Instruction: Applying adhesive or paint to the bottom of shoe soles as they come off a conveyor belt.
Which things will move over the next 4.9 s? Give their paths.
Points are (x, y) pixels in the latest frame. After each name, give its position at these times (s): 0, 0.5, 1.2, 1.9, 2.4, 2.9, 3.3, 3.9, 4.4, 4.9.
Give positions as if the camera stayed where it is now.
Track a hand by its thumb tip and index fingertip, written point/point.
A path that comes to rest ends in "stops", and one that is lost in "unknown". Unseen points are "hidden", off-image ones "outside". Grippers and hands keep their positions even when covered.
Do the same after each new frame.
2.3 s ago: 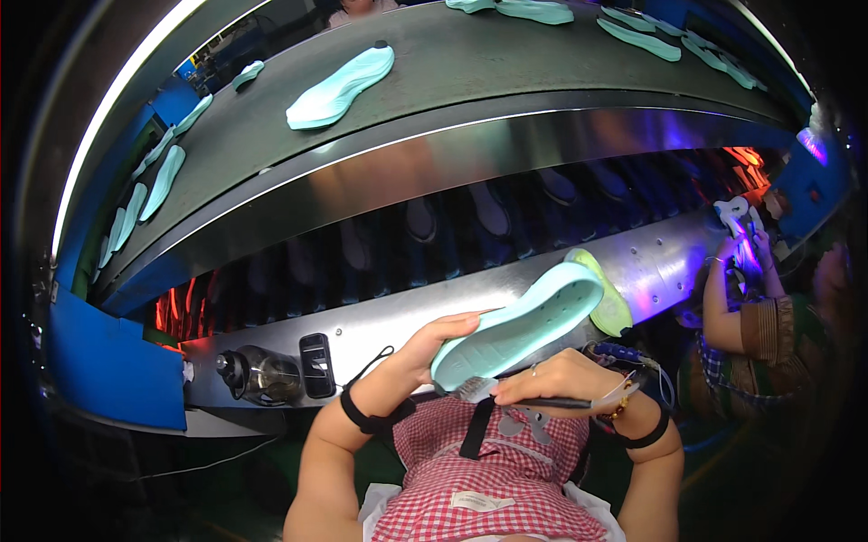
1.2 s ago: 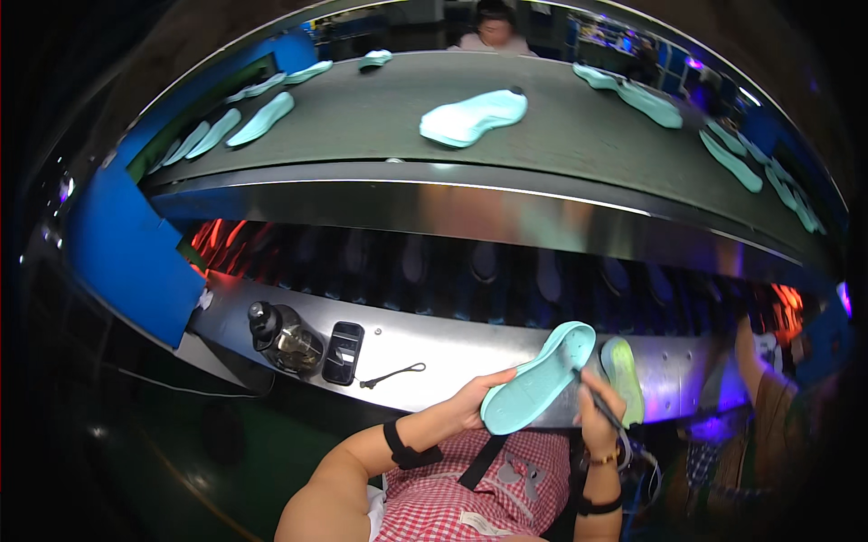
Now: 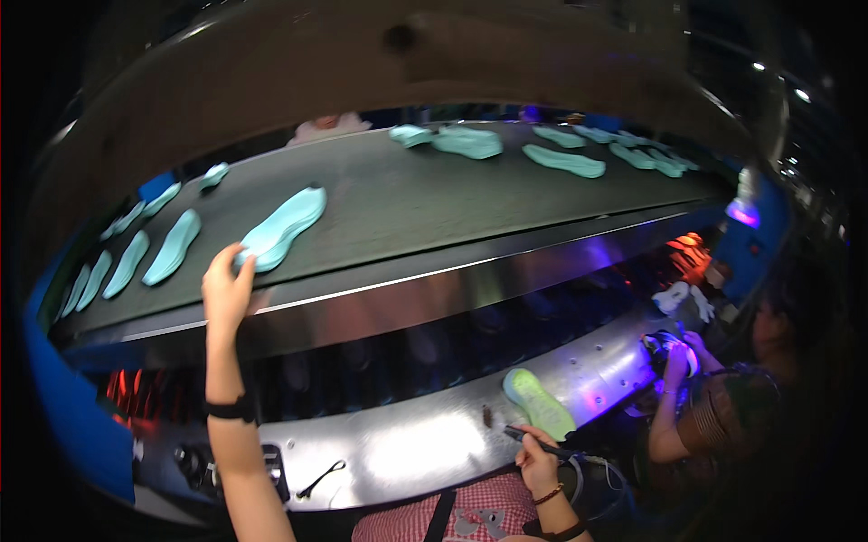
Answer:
black-handled glue brush: (529, 439) (527, 433) (528, 438) (533, 446) (541, 436) (535, 440) (503, 458) (493, 434) (453, 442) (466, 460)
mint-blue shoe sole: (282, 229) (279, 227) (259, 306) (351, 443) (334, 480) (353, 471) (448, 449) (449, 449) (430, 436) (431, 445)
left hand: (249, 258)/(240, 247) (256, 257)/(246, 253) (261, 372)/(263, 347) (351, 451)/(363, 440) (329, 490)/(340, 480) (354, 477)/(363, 472) (403, 422)/(461, 423) (405, 420)/(460, 418) (391, 419)/(431, 409) (382, 420)/(435, 410)
right hand: (527, 438)/(522, 429) (529, 432)/(524, 423) (531, 436)/(528, 424) (538, 443)/(536, 427) (544, 435)/(544, 416) (539, 439)/(535, 422) (501, 464)/(499, 447) (484, 437)/(481, 426) (443, 444)/(439, 431) (450, 470)/(443, 459)

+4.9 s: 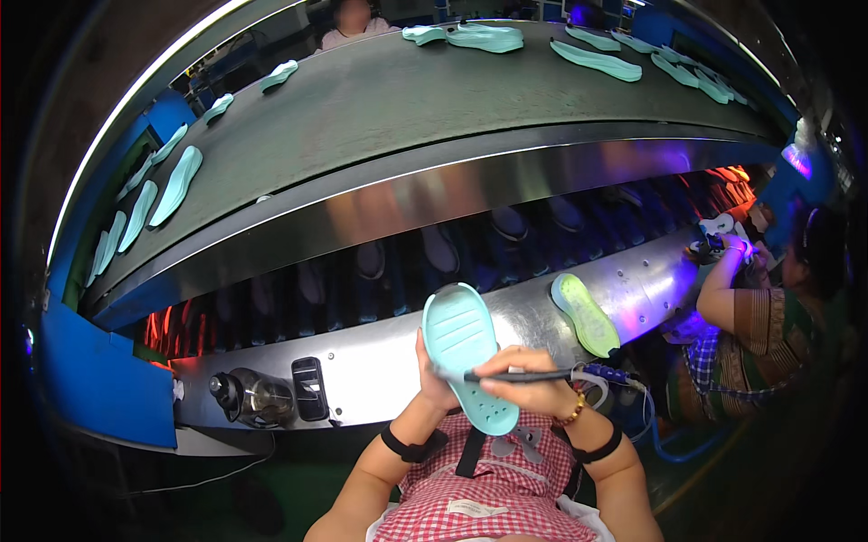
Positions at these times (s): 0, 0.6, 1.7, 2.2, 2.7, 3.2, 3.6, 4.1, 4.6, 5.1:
black-handled glue brush: (509, 377) (534, 406) (534, 421) (545, 410) (556, 424) (504, 416) (506, 416) (524, 378) (510, 404) (529, 409)
mint-blue shoe sole: (468, 358) (418, 342) (509, 352) (488, 377) (428, 352) (432, 352) (433, 349) (424, 327) (444, 296) (482, 307)
left hand: (416, 329)/(475, 317) (353, 344)/(422, 307) (459, 359)/(493, 351) (444, 367)/(472, 369) (379, 320)/(448, 314) (376, 338)/(442, 319) (369, 337)/(441, 308) (370, 325)/(431, 301) (398, 334)/(449, 307) (428, 317)/(471, 310)
right hand: (489, 389)/(483, 375) (508, 412)/(504, 397) (518, 428)/(505, 416) (539, 423)/(525, 412) (535, 438)/(530, 422) (495, 413)/(487, 399) (490, 424)/(479, 413) (519, 386)/(508, 375) (494, 414)/(482, 401) (511, 427)/(497, 415)

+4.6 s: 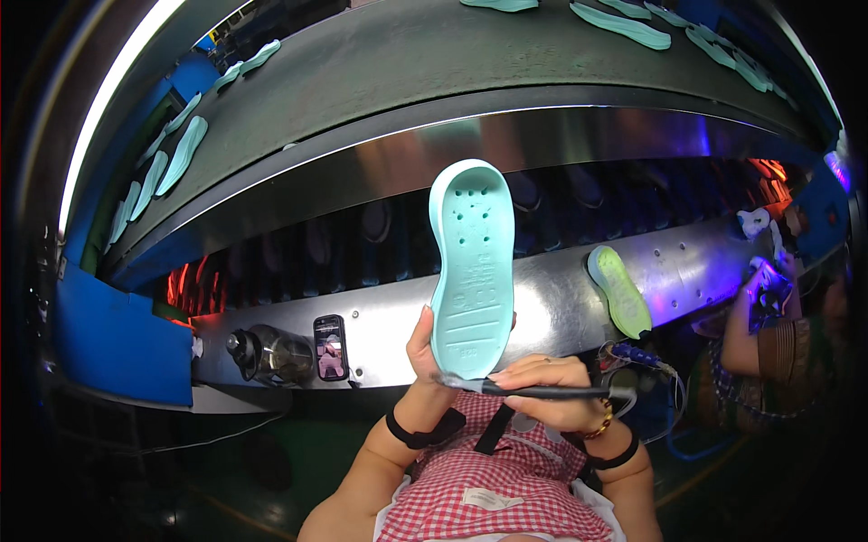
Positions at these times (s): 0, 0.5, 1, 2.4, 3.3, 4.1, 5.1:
black-handled glue brush: (532, 392) (551, 402) (571, 399) (595, 339) (638, 283) (647, 293) (616, 325)
mint-blue shoe sole: (472, 268) (512, 284) (523, 350) (196, 138) stops
mint-blue shoe sole: outside outside outside outside hidden hidden (484, 327)
left hand: (419, 305)/(476, 278) (453, 288)/(500, 283) (496, 330)/(512, 336) (212, 145)/(249, 117) (512, 54)/(496, 29) (560, 66)/(540, 46) (476, 315)/(510, 309)
right hand: (514, 401)/(503, 386) (530, 419)/(517, 405) (562, 400)/(537, 398) (598, 337)/(592, 322) (796, 82)/(791, 64) unknown

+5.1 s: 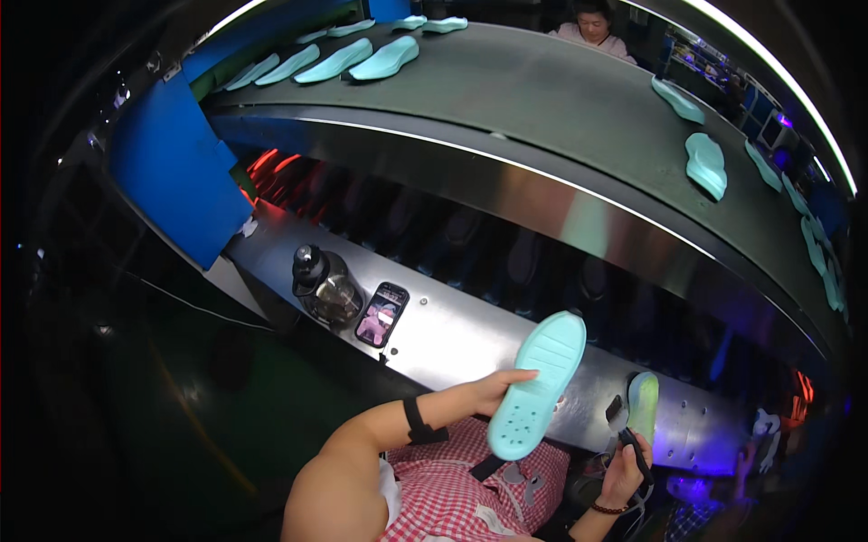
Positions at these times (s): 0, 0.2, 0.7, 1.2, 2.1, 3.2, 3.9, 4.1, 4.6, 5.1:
black-handled glue brush: (631, 443) (605, 438) (602, 401) (595, 429) (603, 441) (570, 470) (602, 478) (591, 488) (585, 453) (560, 468)
mint-blue shoe sole: (537, 385) (550, 411) (554, 412) (541, 393) (546, 351) (598, 398) (561, 423) (562, 411) (538, 374) (538, 370)
left hand: (537, 372)/(560, 382) (533, 371)/(568, 396) (533, 369)/(577, 394) (515, 343)/(563, 364) (485, 308)/(558, 317) (549, 375)/(569, 393) (526, 392)/(539, 407) (515, 384)/(533, 387) (513, 331)/(565, 360) (501, 327)/(559, 352)
right hand: (630, 449)/(639, 433) (598, 443)/(607, 426) (588, 394)/(593, 384) (575, 427)/(581, 413) (577, 447)/(586, 433) (552, 474)/(550, 459) (586, 478)/(589, 466) (574, 484)/(575, 470) (569, 457)/(578, 440) (544, 463)/(549, 449)

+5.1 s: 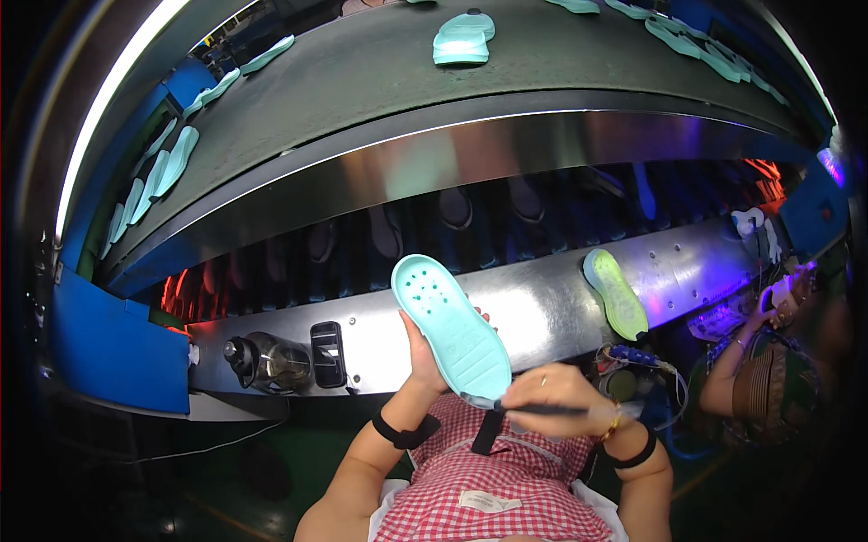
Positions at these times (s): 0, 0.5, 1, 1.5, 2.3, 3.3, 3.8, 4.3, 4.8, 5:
black-handled glue brush: (532, 408) (529, 406) (545, 366) (522, 397) (535, 415) (571, 383) (532, 342) (549, 323) (543, 334) (558, 309)
mint-blue shoe sole: (452, 329) (438, 313) (444, 301) (453, 276) (492, 286) (490, 341) (510, 326) (496, 324) (497, 312) (488, 314)
left hand: (399, 311)/(468, 298) (378, 302)/(453, 277) (394, 305)/(458, 275) (409, 310)/(461, 282) (422, 294)/(475, 287) (452, 332)/(472, 325) (483, 335)/(497, 322) (472, 332)/(485, 316) (454, 323)/(485, 312) (452, 321)/(482, 311)
right hand: (512, 411)/(506, 397) (518, 411)/(507, 400) (531, 381)/(526, 365) (505, 404)/(496, 390) (512, 430)/(502, 419) (556, 392)/(543, 380) (505, 347)/(501, 345) (528, 322)/(528, 325) (528, 342)/(522, 329) (540, 309)/(539, 299)

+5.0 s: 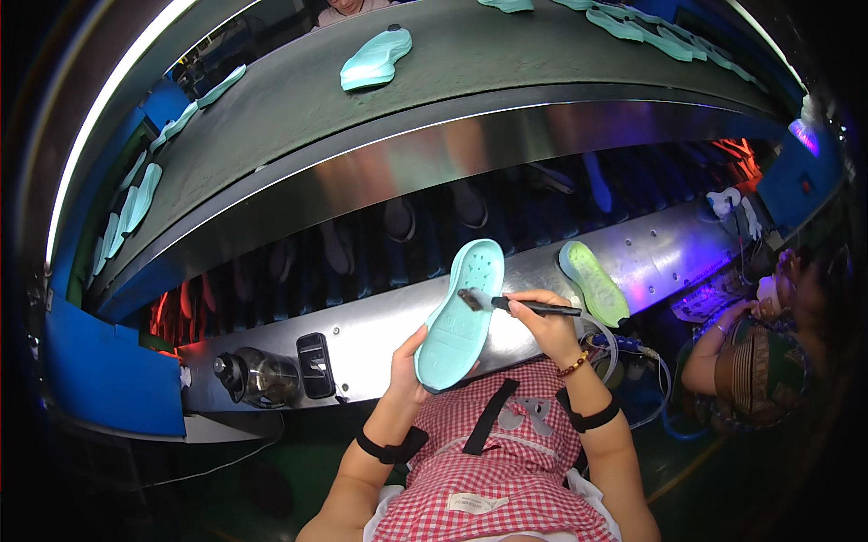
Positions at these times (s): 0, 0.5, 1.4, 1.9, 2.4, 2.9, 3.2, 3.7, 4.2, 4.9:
black-handled glue brush: (529, 306) (481, 328) (585, 302) (569, 303) (575, 319) (570, 314) (527, 317) (505, 310) (525, 320) (523, 377)
mint-blue shoe sole: (461, 316) (457, 325) (446, 311) (172, 165) stops
mint-blue shoe sole: (374, 60) (374, 60) (374, 60) (374, 60) (347, 79) (358, 313) (478, 344) (489, 341) (471, 339) (408, 321)
left hand: (425, 326)/(455, 314) (438, 330)/(460, 320) (401, 322)/(437, 311) (181, 182)/(196, 163) (368, 101)/(349, 90) (318, 327)/(386, 300) (417, 323)/(485, 311) (436, 320)/(488, 305) (417, 312)/(475, 301) (340, 334)/(412, 286)
right hand: (511, 308)/(509, 298) (473, 329)/(475, 307) (611, 301)/(591, 293) (595, 297)/(574, 291) (572, 323)/(570, 306) (563, 312)/(562, 302) (518, 322)/(516, 312) (489, 315)/(492, 306) (508, 341)/(503, 323) (510, 391)/(495, 380)

